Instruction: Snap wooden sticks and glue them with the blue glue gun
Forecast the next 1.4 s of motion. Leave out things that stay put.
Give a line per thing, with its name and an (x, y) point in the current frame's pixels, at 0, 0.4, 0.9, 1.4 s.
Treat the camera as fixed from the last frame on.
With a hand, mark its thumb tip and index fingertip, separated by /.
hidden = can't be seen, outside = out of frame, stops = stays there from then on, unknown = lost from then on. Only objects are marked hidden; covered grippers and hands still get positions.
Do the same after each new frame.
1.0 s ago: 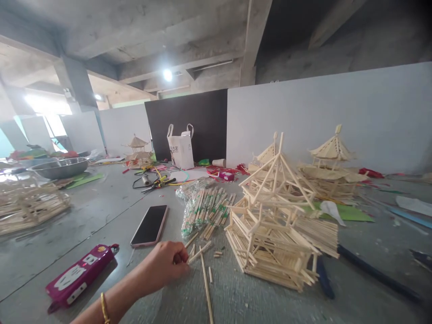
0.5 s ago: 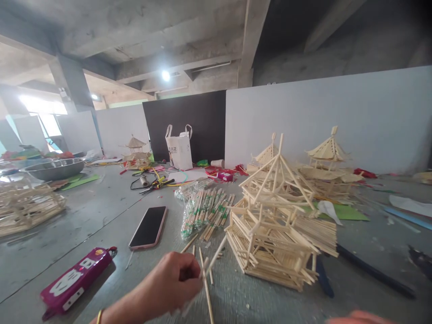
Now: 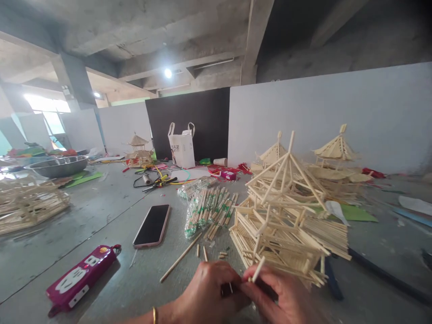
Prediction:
thin wooden stick: (257, 272) (251, 268) (248, 276) (241, 283)
left hand: (247, 302)/(247, 308) (235, 304)/(239, 313) (237, 303)/(232, 317) (242, 301)/(240, 309)
right hand: (244, 282)/(242, 291) (239, 282)/(239, 295) (241, 293)/(241, 300) (248, 284)/(244, 284)

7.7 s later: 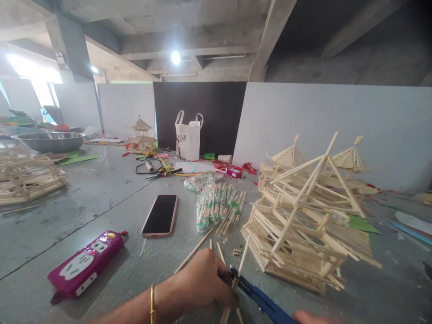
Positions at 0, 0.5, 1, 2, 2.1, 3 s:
thin wooden stick: (239, 273) (234, 271) (230, 267) (238, 268) (237, 266) (233, 237)
blue-handled cutting pliers: hidden hidden (266, 295) (270, 295) (270, 294) (261, 273)
left hand: (235, 310)/(229, 304) (233, 299)/(228, 296) (230, 285)/(225, 287) (233, 280)/(229, 288) (234, 281)/(230, 287) (225, 251)/(218, 265)

